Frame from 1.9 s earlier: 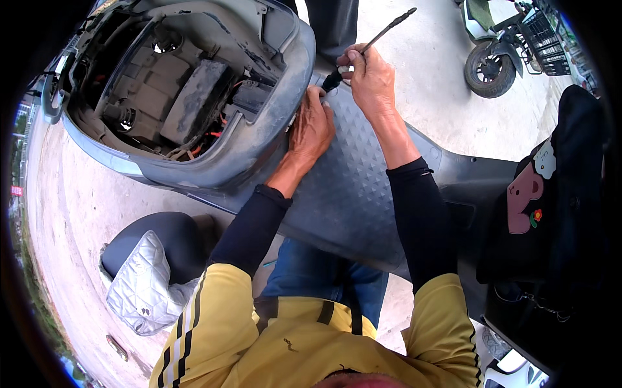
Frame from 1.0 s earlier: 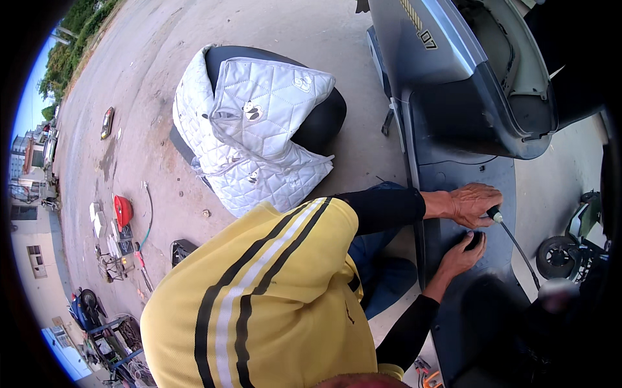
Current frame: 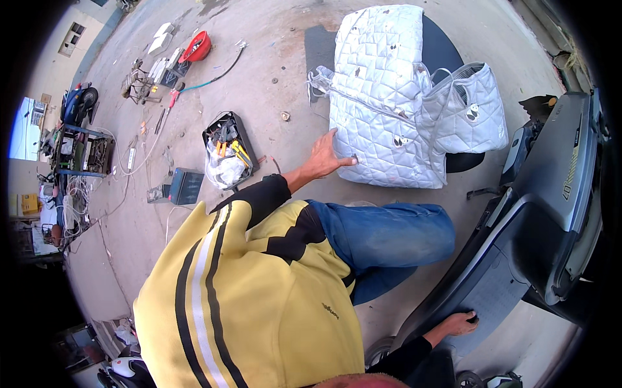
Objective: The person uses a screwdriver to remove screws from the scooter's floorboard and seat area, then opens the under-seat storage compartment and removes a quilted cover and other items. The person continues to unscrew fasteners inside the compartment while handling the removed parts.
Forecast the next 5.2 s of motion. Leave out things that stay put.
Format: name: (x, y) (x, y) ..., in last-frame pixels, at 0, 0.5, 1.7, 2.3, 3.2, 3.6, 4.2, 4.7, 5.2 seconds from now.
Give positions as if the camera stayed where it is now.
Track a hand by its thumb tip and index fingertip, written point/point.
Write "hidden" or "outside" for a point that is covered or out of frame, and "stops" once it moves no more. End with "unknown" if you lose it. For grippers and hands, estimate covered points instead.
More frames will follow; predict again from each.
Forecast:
silver quilted panda cover: (398, 102) (405, 96) (536, 75) (534, 337) (480, 348) (472, 321) (507, 292) stops
black scooter seat with white underside: (442, 58) (442, 58) (442, 58) (442, 58) (442, 58) (442, 58) (433, 94) (480, 44) (556, 154)
black under-seat storage bin: hidden hidden hidden hidden hidden hidden hidden (404, 52) (415, 97)
left hand: (354, 163)/(333, 129) (400, 119)/(389, 91) unknown
right hand: (476, 313)/(477, 318) (476, 308)/(479, 314) (477, 299)/(485, 315) (417, 249)/(447, 268) (473, 355)/(478, 358) (447, 358)/(452, 357) (464, 223)/(484, 225) (457, 75)/(532, 67) unknown

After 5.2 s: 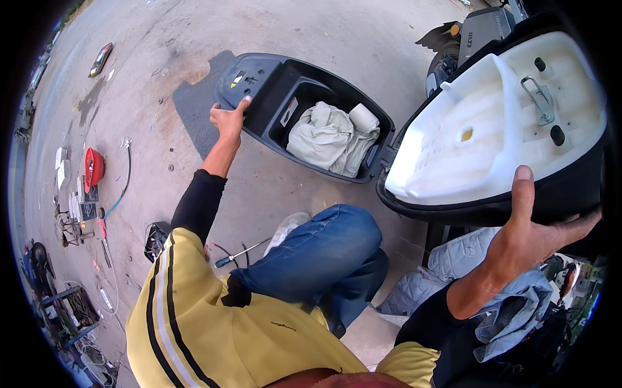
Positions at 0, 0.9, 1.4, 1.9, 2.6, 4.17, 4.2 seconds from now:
black under-seat storage bin: (301, 116) (235, 97) hidden hidden hidden hidden hidden
left hand: (249, 98)/(218, 106) (152, 69)/(158, 90) unknown

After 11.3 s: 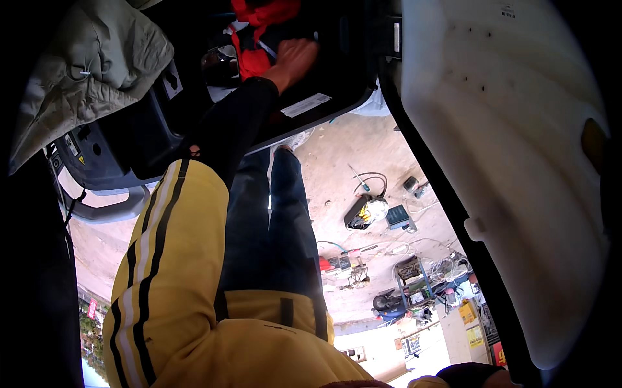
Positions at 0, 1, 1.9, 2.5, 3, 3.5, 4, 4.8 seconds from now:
left hand: (316, 54)/(310, 56) (307, 60)/(309, 54) (315, 50)/(314, 54) (302, 46)/(303, 36) (309, 64)/(314, 57) (311, 62)/(310, 59) (304, 66)/(307, 60) (314, 60)/(317, 47)

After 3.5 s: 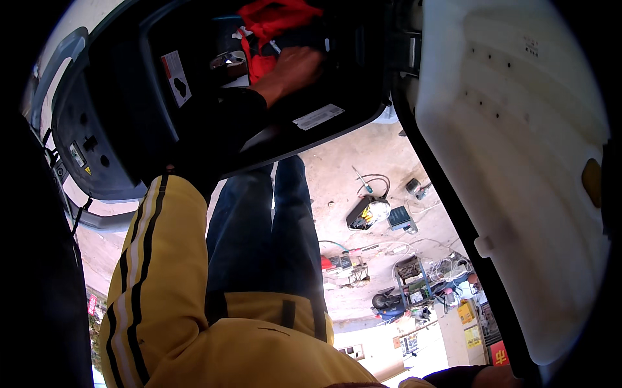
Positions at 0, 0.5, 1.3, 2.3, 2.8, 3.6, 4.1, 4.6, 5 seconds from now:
black scooter seat with white underside: (510, 179) (512, 181) (511, 183) (509, 177) (514, 172) (522, 161) (523, 143) (533, 135) (541, 127)
left hand: (321, 67)/(320, 63) (313, 70)/(316, 64) (324, 65)/(327, 52) (310, 42)/(314, 37) (312, 44)/(310, 12) (318, 59)/(317, 23) (315, 60)/(315, 22) (276, 75)/(280, 54) (80, 108)/(61, 95)

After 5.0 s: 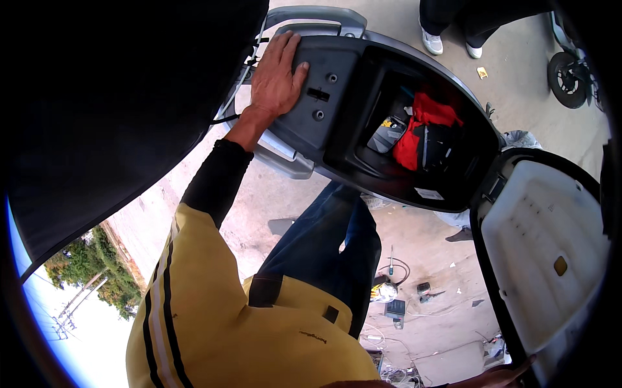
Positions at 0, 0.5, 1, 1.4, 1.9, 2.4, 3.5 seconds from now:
black under-seat storage bin: (379, 118) (379, 118) (377, 121) (374, 123) (366, 123) (361, 123) (371, 119)
left hand: (304, 60)/(297, 33) (295, 62)/(287, 36) (291, 63)/(282, 38) (300, 66)/(298, 42) (432, 160)/(433, 155) (430, 159)/(434, 156) (424, 154)/(426, 153)

